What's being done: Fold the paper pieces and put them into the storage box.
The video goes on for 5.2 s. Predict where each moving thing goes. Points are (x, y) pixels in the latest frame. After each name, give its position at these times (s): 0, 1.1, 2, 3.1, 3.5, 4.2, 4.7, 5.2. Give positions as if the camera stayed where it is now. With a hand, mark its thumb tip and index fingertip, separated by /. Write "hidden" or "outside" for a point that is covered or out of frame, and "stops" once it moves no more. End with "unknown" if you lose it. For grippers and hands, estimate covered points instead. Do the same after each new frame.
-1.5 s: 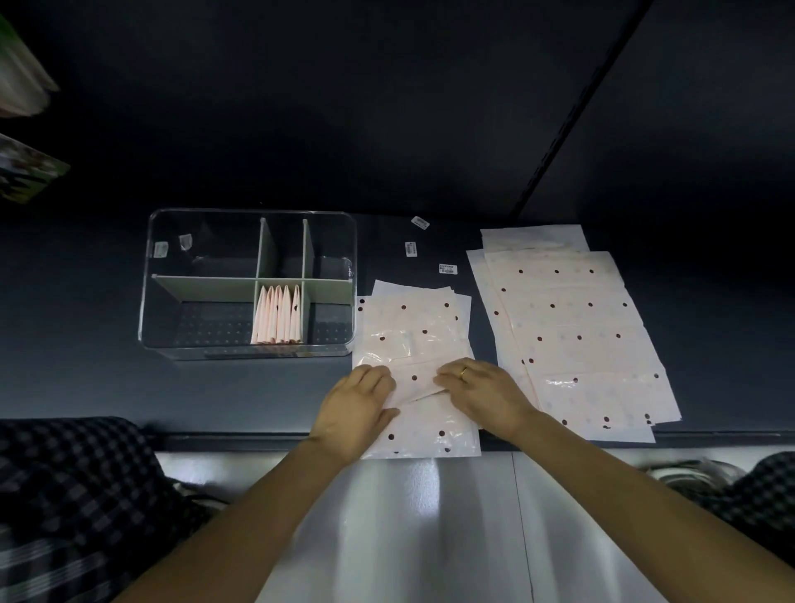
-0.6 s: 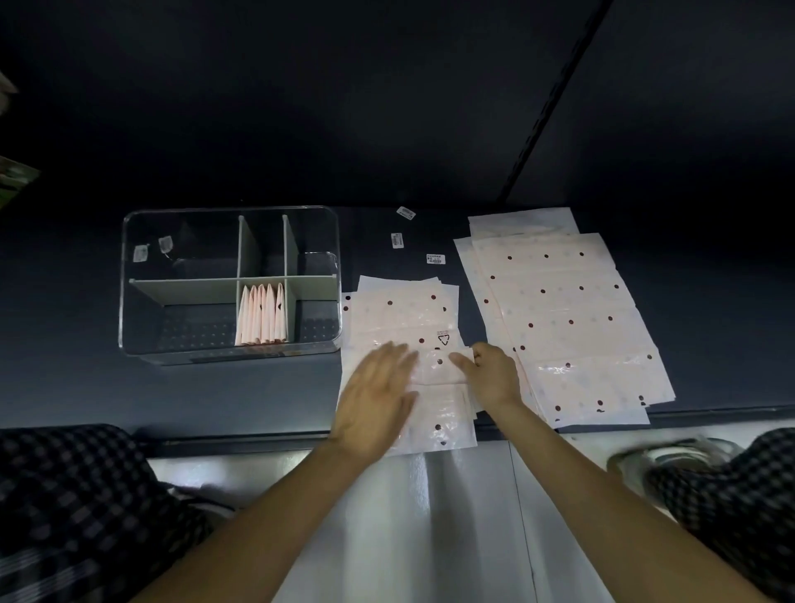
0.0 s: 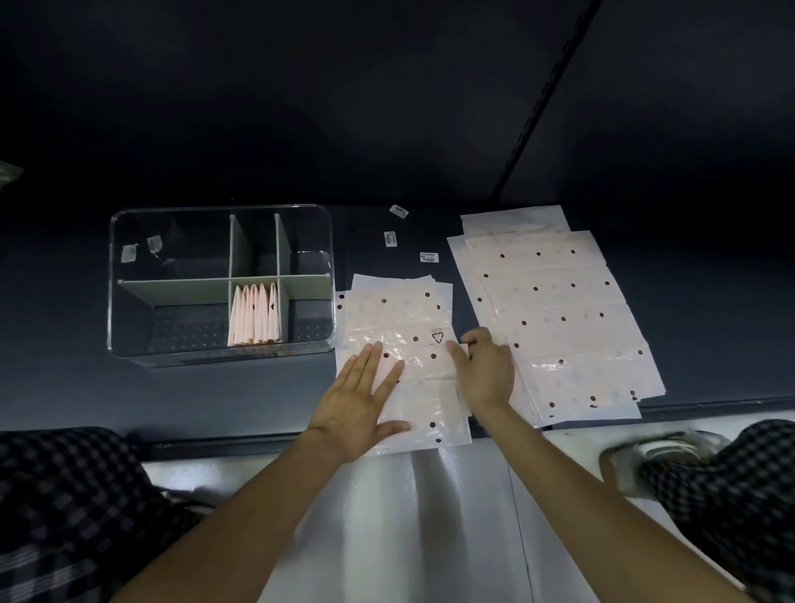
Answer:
pink polka-dot bag: (414, 363) (417, 379) (399, 381) (390, 385) (388, 385) (389, 335) (304, 302) (285, 321)
left hand: (411, 418)/(400, 354) (413, 400)/(397, 375) (379, 402)/(377, 400) (394, 432)/(399, 394) (385, 425)/(399, 390) (364, 317)/(358, 346) (280, 297)/(284, 310) (270, 326)/(271, 310)
right hand: (452, 342)/(463, 347) (457, 390)/(454, 399) (407, 396)/(416, 404) (383, 395)/(378, 355) (387, 401)/(391, 353) (403, 329)/(409, 315) (319, 299)/(319, 310) (285, 307)/(286, 324)

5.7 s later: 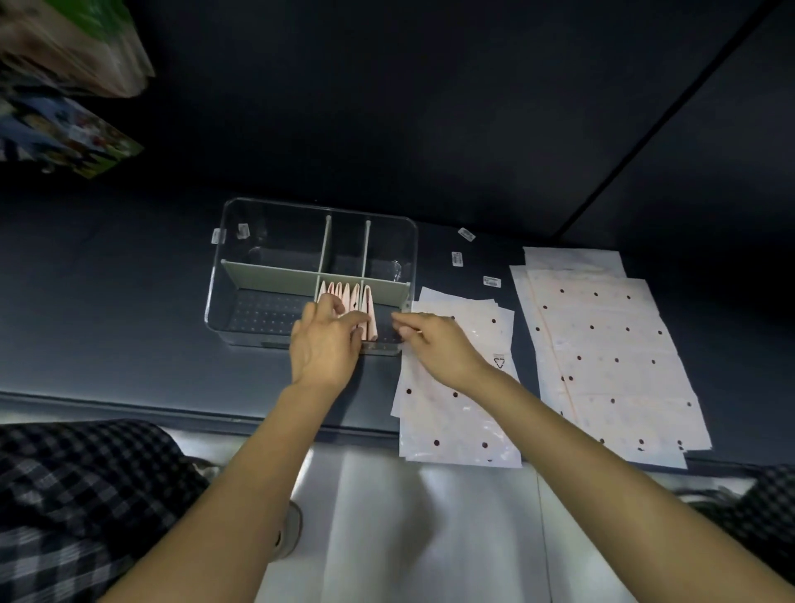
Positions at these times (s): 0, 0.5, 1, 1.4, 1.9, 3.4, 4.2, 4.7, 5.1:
pink polka-dot bag: (458, 397) (455, 398) (483, 404) (477, 394) (472, 359) (472, 375) (474, 395) (473, 381) (469, 380)
left hand: (355, 326)/(364, 312) (418, 370)/(421, 362) (456, 377)/(459, 391) (461, 424)/(458, 411) (469, 417)/(469, 373) (453, 392)/(452, 378) (451, 398)/(448, 400) (439, 376)/(440, 355) (474, 429)/(461, 371)
right hand: (405, 326)/(392, 316) (504, 491)/(493, 458) (507, 411)/(526, 409) (503, 404)/(502, 414) (507, 329)/(500, 337) (499, 409)/(505, 389) (502, 431)/(495, 409) (497, 367)/(520, 391) (496, 360)/(518, 384)

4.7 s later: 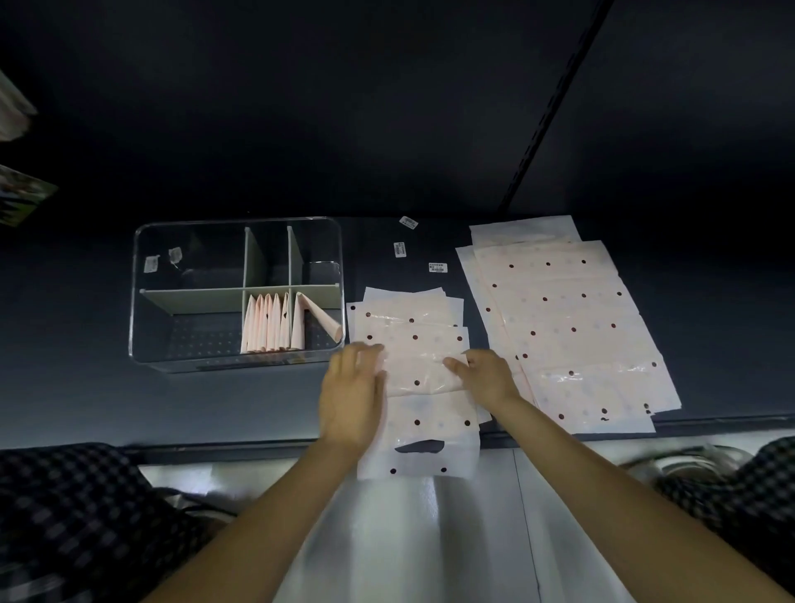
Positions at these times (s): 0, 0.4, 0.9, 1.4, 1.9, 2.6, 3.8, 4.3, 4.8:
pink polka-dot bag: (419, 374) (416, 373) (415, 373) (410, 374) (418, 403) (415, 397) (402, 391) (403, 395) (381, 353)
left hand: (380, 374)/(381, 353) (423, 423)/(406, 365) (416, 431)/(412, 374) (388, 430)/(388, 375) (411, 436)/(413, 400) (394, 420)/(390, 422) (394, 431)/(412, 399) (398, 440)/(392, 400) (376, 331)/(367, 360)
right hand: (446, 356)/(469, 378) (446, 348)/(467, 370) (384, 400)/(382, 361) (441, 391)/(456, 372) (445, 417)/(441, 422) (421, 409)/(427, 412) (404, 420)/(411, 367) (416, 421)/(412, 406) (379, 361)/(375, 329)

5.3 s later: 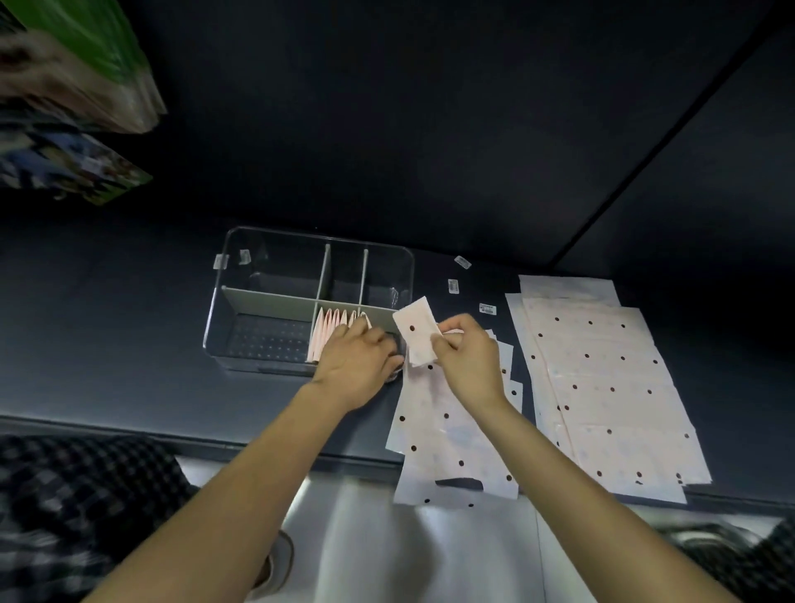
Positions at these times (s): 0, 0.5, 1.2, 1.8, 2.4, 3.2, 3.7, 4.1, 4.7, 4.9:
pink polka-dot bag: (419, 331) (375, 332) (376, 343) (386, 343) stops
pink polka-dot bag: (457, 431) (457, 431) (457, 431) (459, 444) (471, 423) (463, 411) (464, 411) (462, 425) (466, 408) (466, 415)
left hand: (399, 349)/(391, 347) (358, 351)/(362, 352) (366, 356)/(374, 343) (385, 520)/(434, 469) (435, 407)/(432, 429) (472, 485)/(461, 422) (465, 492)/(457, 426) (463, 488)/(454, 423) (448, 440)/(449, 431) (439, 426)/(441, 414)
right hand: (439, 336)/(438, 332) (387, 334)/(392, 329) (467, 440)/(464, 415) (498, 469)/(494, 466) (512, 422)/(512, 433) (516, 403)/(537, 422) (467, 448)/(470, 415) (499, 489)/(516, 435) (500, 449)/(503, 445) (506, 429)/(502, 431)

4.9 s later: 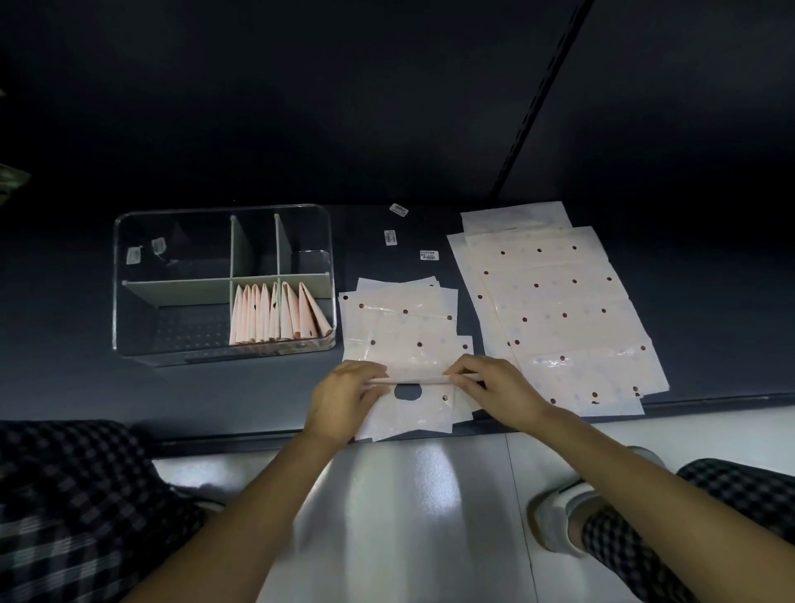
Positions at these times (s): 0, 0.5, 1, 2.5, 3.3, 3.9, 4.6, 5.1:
pink polka-dot bag: (414, 368) (418, 350) (421, 351) (429, 344) (434, 333) (432, 372) (428, 378) (408, 332)
left hand: (384, 384)/(386, 371) (391, 357)/(380, 323) (426, 405)/(408, 342) (408, 351)/(403, 337) (408, 336)/(410, 332) (415, 333)/(417, 338) (423, 331)/(425, 335) (395, 341)/(391, 348)
right hand: (451, 375)/(448, 377) (456, 344)/(462, 358) (458, 343)/(470, 357) (455, 339)/(450, 332) (450, 336)/(443, 329) (462, 342)/(446, 346) (444, 337)/(441, 335) (442, 325)/(446, 328)

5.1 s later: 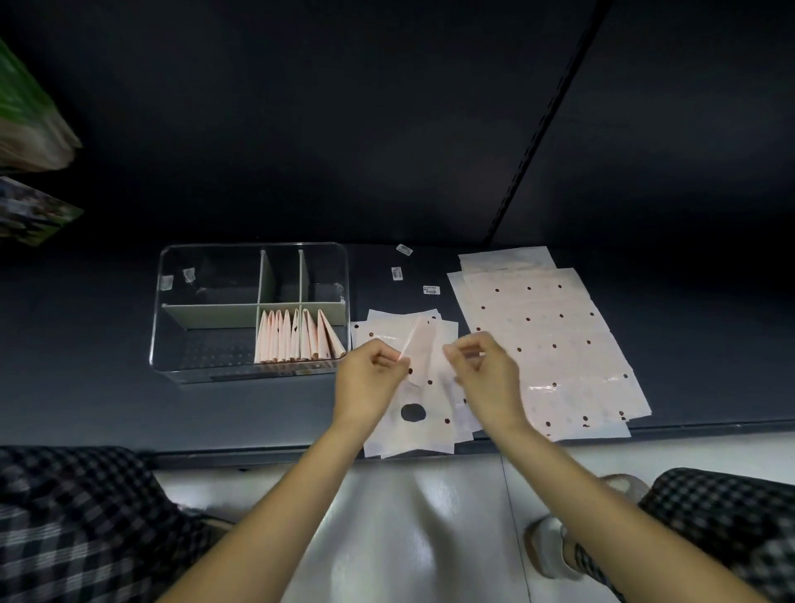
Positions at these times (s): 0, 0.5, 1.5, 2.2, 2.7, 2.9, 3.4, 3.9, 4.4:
pink polka-dot bag: (419, 351) (394, 342) (322, 340) (323, 338) (332, 324) stops
pink polka-dot bag: (409, 384) (409, 384) (409, 384) (409, 384) (415, 383) (419, 352) (413, 349) stops
left hand: (406, 360)/(403, 366) (363, 343)/(355, 350) (294, 349)/(312, 332) (326, 354)/(329, 327) (368, 356)/(371, 339) (385, 345)/(390, 325) (405, 414)/(400, 364) stops
right hand: (447, 346)/(450, 349) (408, 346)/(404, 351) (332, 336)/(331, 342) (441, 464)/(432, 417) (462, 386)/(460, 392) (464, 340)/(460, 344) (451, 317)/(446, 323) (453, 316)/(448, 322) (398, 399)/(401, 361)

